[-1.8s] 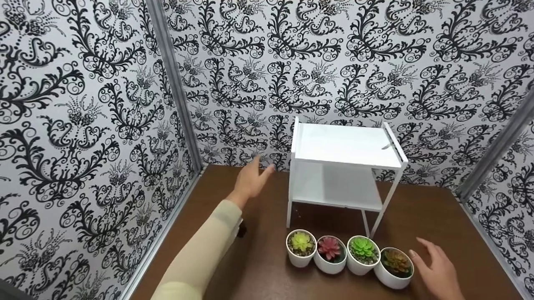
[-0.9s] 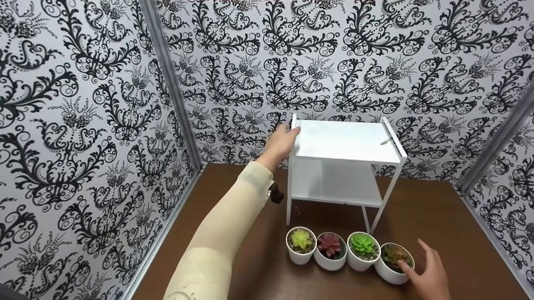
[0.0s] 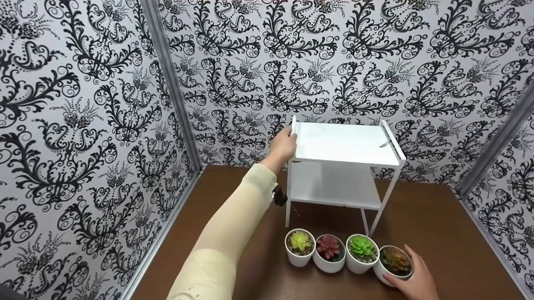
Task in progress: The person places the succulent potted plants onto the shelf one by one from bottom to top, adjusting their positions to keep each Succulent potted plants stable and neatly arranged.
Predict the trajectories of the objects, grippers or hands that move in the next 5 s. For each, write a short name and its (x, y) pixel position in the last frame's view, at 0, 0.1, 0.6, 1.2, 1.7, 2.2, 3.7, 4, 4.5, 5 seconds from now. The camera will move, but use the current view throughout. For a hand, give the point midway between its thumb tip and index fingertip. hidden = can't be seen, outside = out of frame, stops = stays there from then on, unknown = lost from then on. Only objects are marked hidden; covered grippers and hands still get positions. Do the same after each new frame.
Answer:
orange succulent in round white pot: (393, 265) (393, 265) (393, 265) (393, 265) (393, 264) (397, 262) (401, 242) (396, 237) (386, 228) (376, 221)
right hand: (395, 261) (395, 261) (394, 263) (394, 265) (395, 265) (397, 262) (404, 243) (397, 237) (387, 228) (377, 220)

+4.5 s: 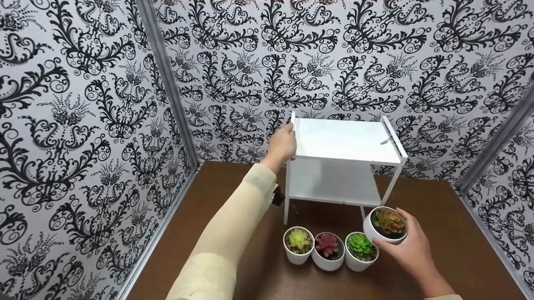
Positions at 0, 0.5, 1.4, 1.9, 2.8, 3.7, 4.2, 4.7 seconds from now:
orange succulent in round white pot: (385, 227) (375, 219) (362, 206) (359, 199) (356, 190) (355, 184) stops
right hand: (387, 227) (377, 219) (364, 205) (362, 197) (358, 191) (358, 184) stops

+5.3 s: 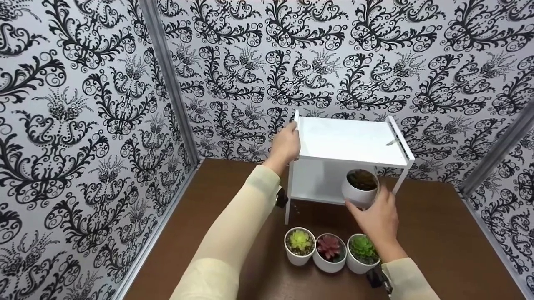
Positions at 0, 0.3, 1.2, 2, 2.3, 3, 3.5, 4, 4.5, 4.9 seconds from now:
right hand: (366, 195) (368, 202) (370, 221) (376, 242) (375, 248) (370, 254) (365, 253) stops

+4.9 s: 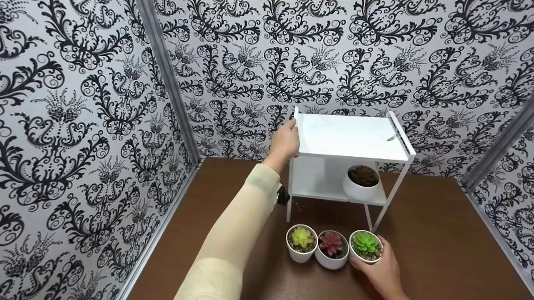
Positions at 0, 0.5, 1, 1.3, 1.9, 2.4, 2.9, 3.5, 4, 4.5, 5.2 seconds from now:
green succulent in tapered white pot: (365, 248) (366, 248) (366, 244) (368, 240) (368, 232) (362, 226) (354, 221) (349, 214) (347, 208) (343, 195) (338, 190)
right hand: (367, 250) (368, 250) (368, 246) (369, 242) (368, 233) (362, 227) (355, 221) (351, 215) (348, 208) (345, 195) (340, 190)

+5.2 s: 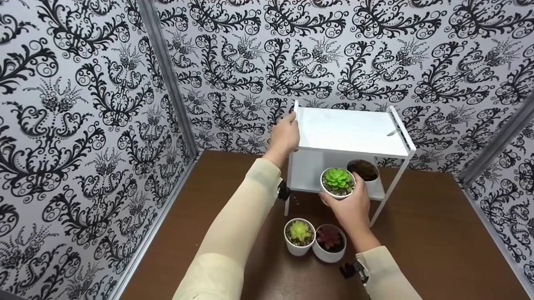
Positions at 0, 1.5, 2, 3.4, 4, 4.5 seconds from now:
green succulent in tapered white pot: (337, 184) (323, 171) stops
right hand: (339, 184) (326, 171) (325, 170) (328, 192) (331, 214) (339, 232)

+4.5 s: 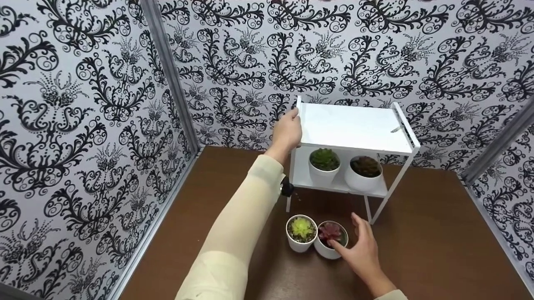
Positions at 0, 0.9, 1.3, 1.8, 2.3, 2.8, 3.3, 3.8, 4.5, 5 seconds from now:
red succulent in round white pot: (330, 239) (331, 238) (332, 239) (330, 237) (332, 236) (336, 234) (342, 232) (350, 221) (365, 205) (371, 191)
right hand: (341, 229) (335, 238) (334, 239) (332, 240) (333, 239) (337, 236) (342, 235) (351, 224) (367, 206) (374, 192)

